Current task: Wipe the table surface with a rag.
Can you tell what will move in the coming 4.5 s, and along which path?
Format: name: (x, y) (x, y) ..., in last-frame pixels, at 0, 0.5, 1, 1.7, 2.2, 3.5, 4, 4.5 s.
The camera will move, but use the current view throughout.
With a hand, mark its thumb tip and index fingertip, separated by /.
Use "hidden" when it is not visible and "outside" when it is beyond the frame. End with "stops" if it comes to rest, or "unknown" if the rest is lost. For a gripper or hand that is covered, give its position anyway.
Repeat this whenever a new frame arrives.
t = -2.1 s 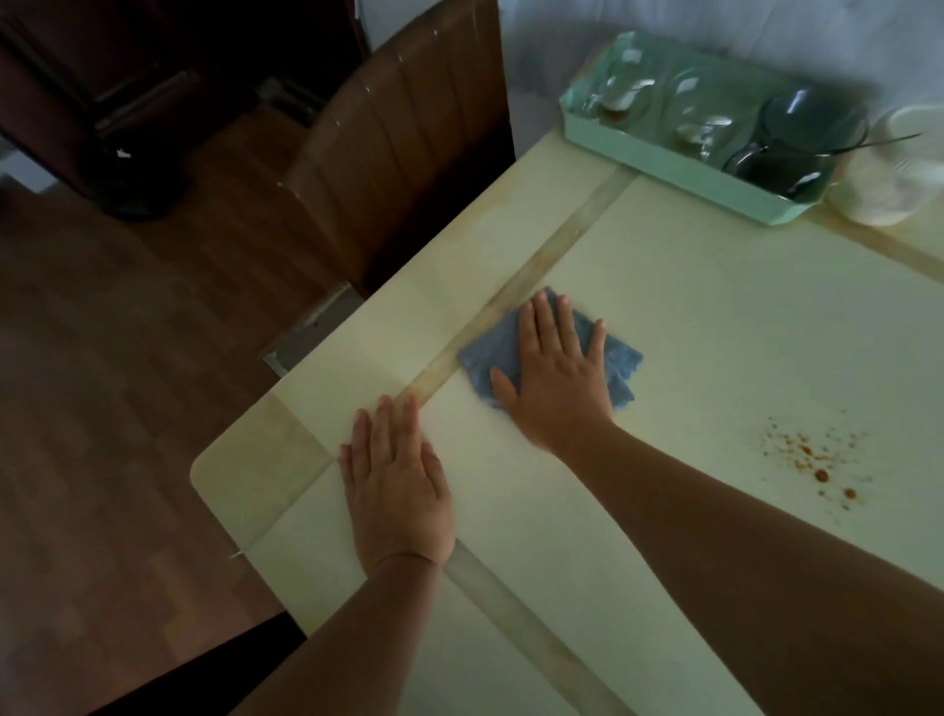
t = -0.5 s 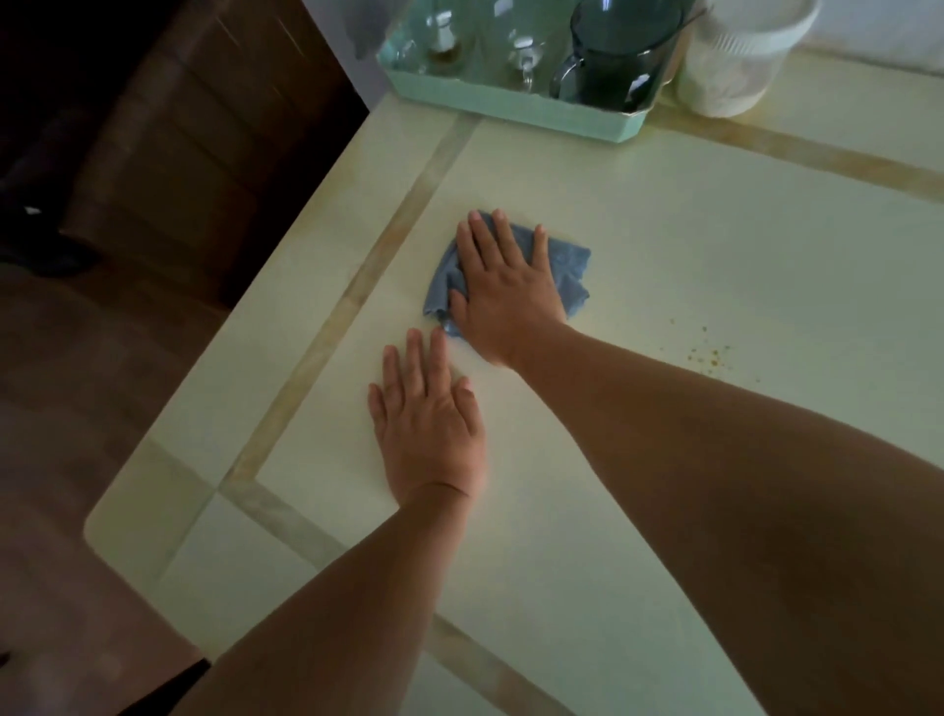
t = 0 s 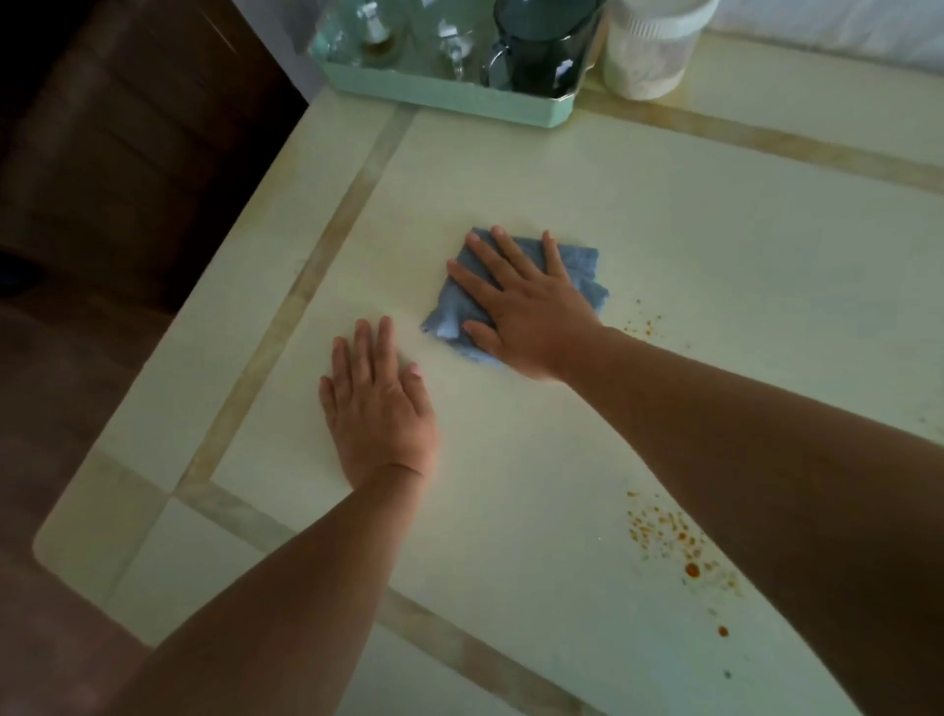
blue cleaning rag: (516, 292) (575, 438) (623, 485) (619, 317) (641, 368) (715, 358) (750, 548) (781, 688)
left hand: (404, 366)/(379, 323) (405, 368)/(382, 325) (487, 381)/(467, 335) (516, 381)/(487, 336) (517, 380)/(487, 333) (510, 383)/(489, 335) (517, 402)/(495, 353) (607, 525)/(584, 461)
right hand: (466, 323)/(457, 263) (517, 474)/(513, 395) (560, 516)/(562, 432) (566, 337)/(564, 269) (577, 372)/(622, 303) (645, 373)/(681, 293) (668, 561)/(713, 461) (682, 697)/(734, 589)

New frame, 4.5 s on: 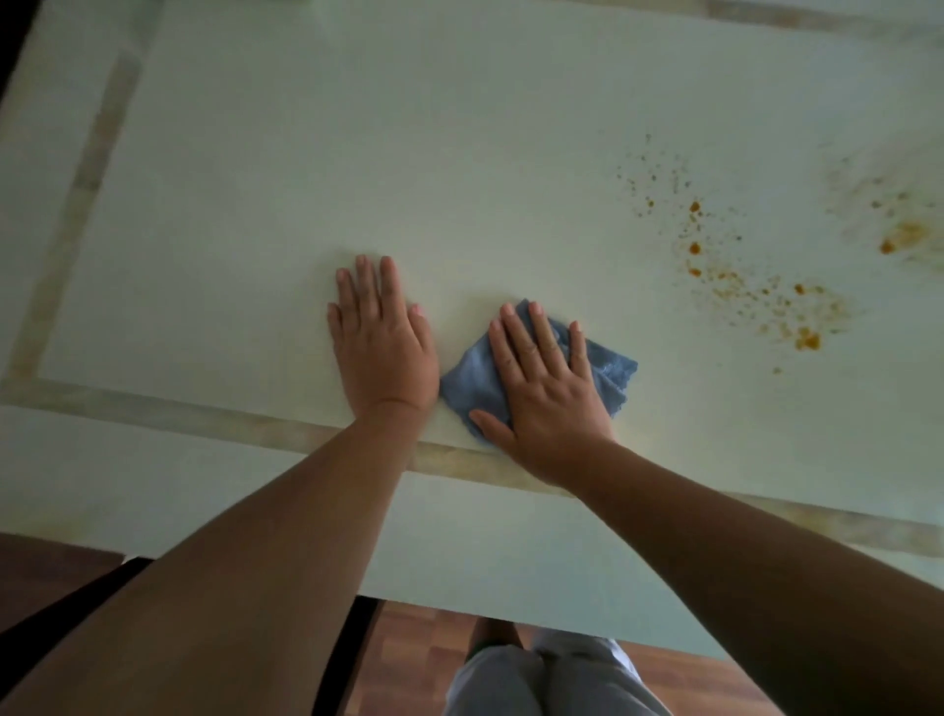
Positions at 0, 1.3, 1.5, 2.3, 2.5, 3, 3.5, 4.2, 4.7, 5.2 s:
blue cleaning rag: (538, 376) (518, 306) (543, 260) (563, 300) (561, 304) (575, 257) (578, 194) (575, 118) (638, 161) (665, 226)
left hand: (408, 310)/(381, 267) (402, 307)/(378, 265) (401, 309)/(379, 265) (402, 308)/(380, 267) (405, 309)/(382, 271) (501, 221)/(485, 170) (508, 174)/(489, 142) (503, 186)/(490, 147) stops
right hand: (474, 406)/(502, 324) (477, 350)/(463, 279) (482, 275)/(521, 209) (501, 317)/(508, 252) (517, 341)/(499, 278) (519, 264)/(531, 202) (523, 199)/(530, 140) (520, 115)/(533, 58) (581, 159)/(602, 101) (609, 248)/(617, 180)

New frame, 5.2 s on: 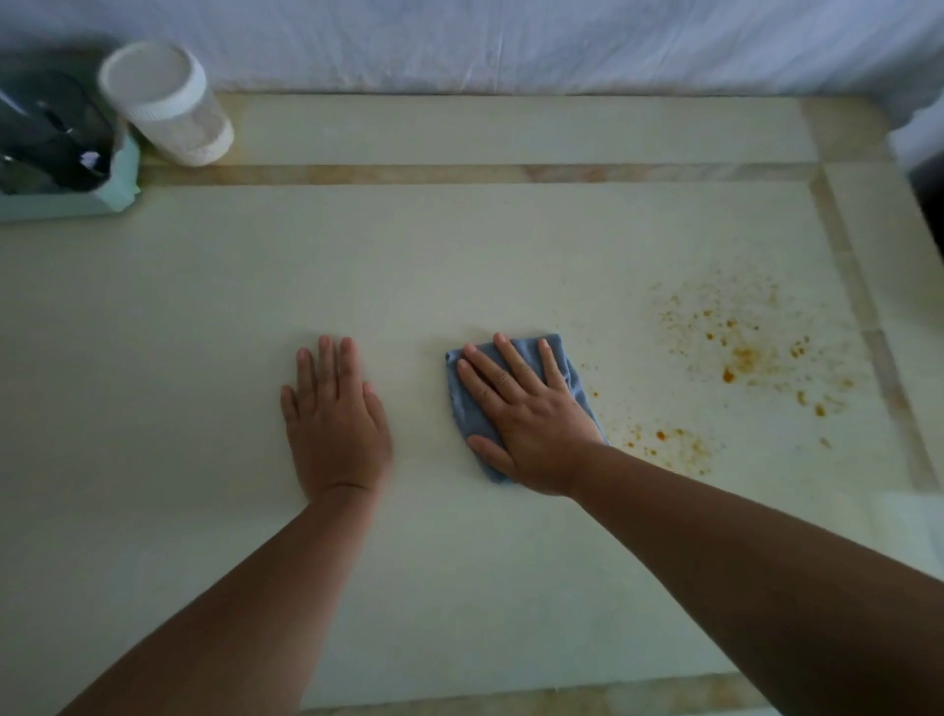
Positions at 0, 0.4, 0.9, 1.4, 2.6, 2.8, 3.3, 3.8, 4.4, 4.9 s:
blue cleaning rag: (521, 403) (538, 344) (514, 297) (523, 220) (561, 331) (578, 377) (582, 456) (609, 438) (621, 476) (689, 482)
left hand: (358, 388)/(341, 350) (435, 342)/(416, 292) (442, 304)/(411, 273) (441, 310)/(416, 274) (445, 310)/(418, 276) (440, 313)/(418, 274) (471, 432)/(447, 387) (465, 423)/(442, 378) (471, 438)/(445, 386) (478, 441)/(445, 394)
right hand: (471, 435)/(467, 362) (485, 350)/(507, 284) (474, 310)/(472, 256) (480, 212)/(517, 171) (513, 349)/(525, 285) (539, 405)/(537, 336) (530, 471)/(548, 397) (556, 437)/(582, 374) (583, 518)/(561, 450) (645, 512)/(631, 441)

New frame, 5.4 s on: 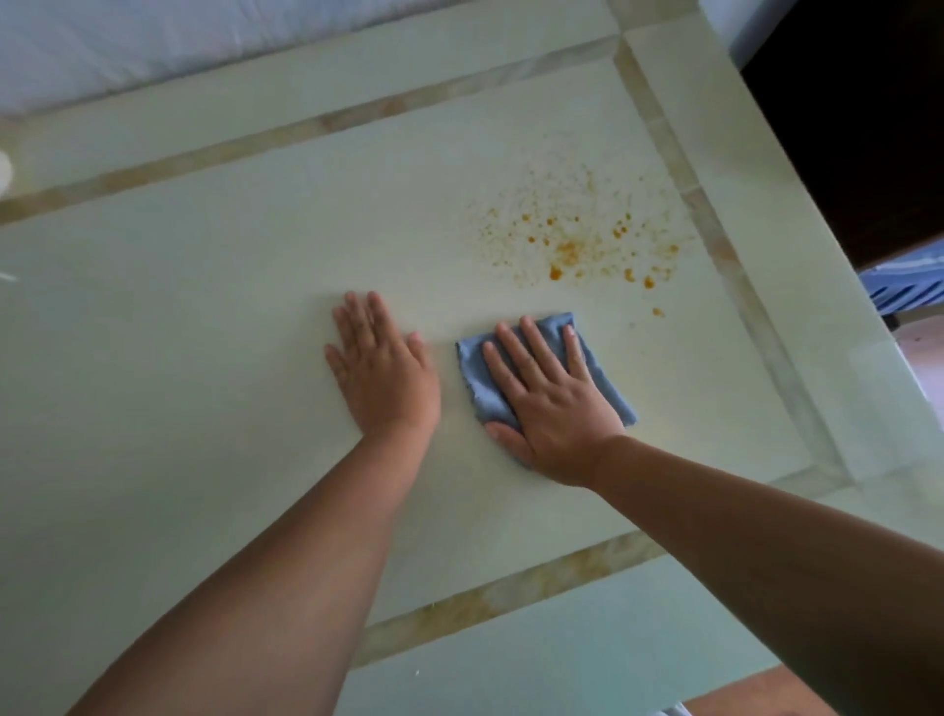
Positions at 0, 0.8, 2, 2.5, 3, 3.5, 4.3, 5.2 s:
blue cleaning rag: (540, 384) (471, 222) (521, 184) (586, 227) (642, 296) (576, 189) (620, 152) (707, 187)
left hand: (407, 339)/(369, 300) (401, 290)/(374, 259) (402, 295)/(374, 261) (404, 299)/(379, 263) (503, 264)/(466, 235) (501, 262)/(465, 234) stops
right hand: (487, 419)/(494, 344) (426, 246)/(418, 193) (468, 190)/(488, 139) (542, 245)/(542, 191) (616, 340)/(583, 285) (536, 214)/(524, 162) (576, 168)/(584, 111) (664, 202)/(667, 148)

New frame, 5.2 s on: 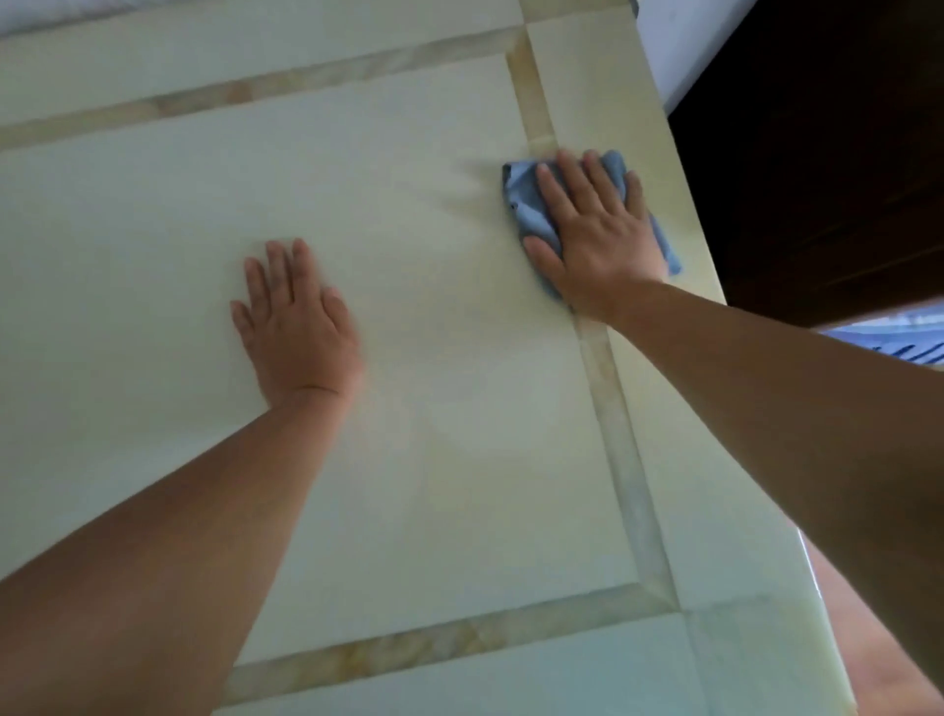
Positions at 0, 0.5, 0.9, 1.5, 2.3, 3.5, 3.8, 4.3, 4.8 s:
blue cleaning rag: (586, 221) (493, 439) (468, 428) (530, 495) (601, 295) (624, 376) (579, 544) outside outside
left hand: (322, 294)/(295, 250) (309, 326)/(299, 272) (245, 511)/(249, 455) (440, 494)/(427, 427) (518, 282)/(499, 234) (524, 402)/(496, 336) (437, 670)/(411, 587) outside outside
right hand: (529, 236)/(547, 168) (461, 494)/(438, 415) (400, 432)/(450, 365) (463, 506)/(496, 429) (545, 316)/(549, 245) (566, 391)/(588, 314) (510, 569)/(524, 477) outside/(346, 669) outside

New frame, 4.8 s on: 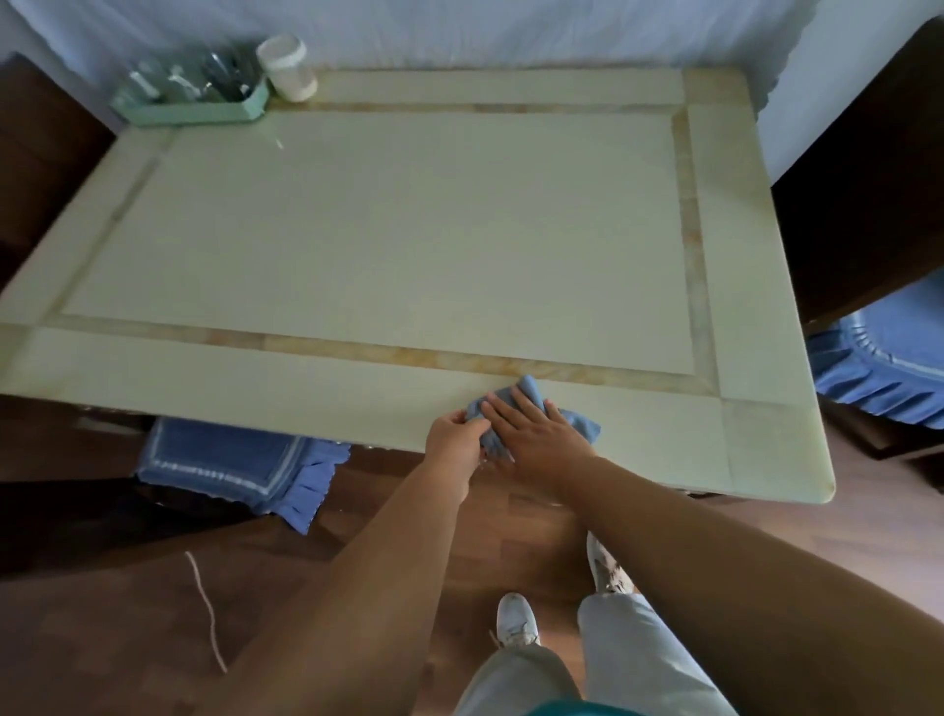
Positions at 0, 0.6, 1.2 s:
blue cleaning rag: (528, 419) (620, 409) (812, 360)
left hand: (493, 419)/(494, 417) (592, 399)/(605, 407) (798, 371)/(796, 381)
right hand: (489, 452)/(483, 401) (661, 404)/(653, 338) (838, 335)/(827, 324)

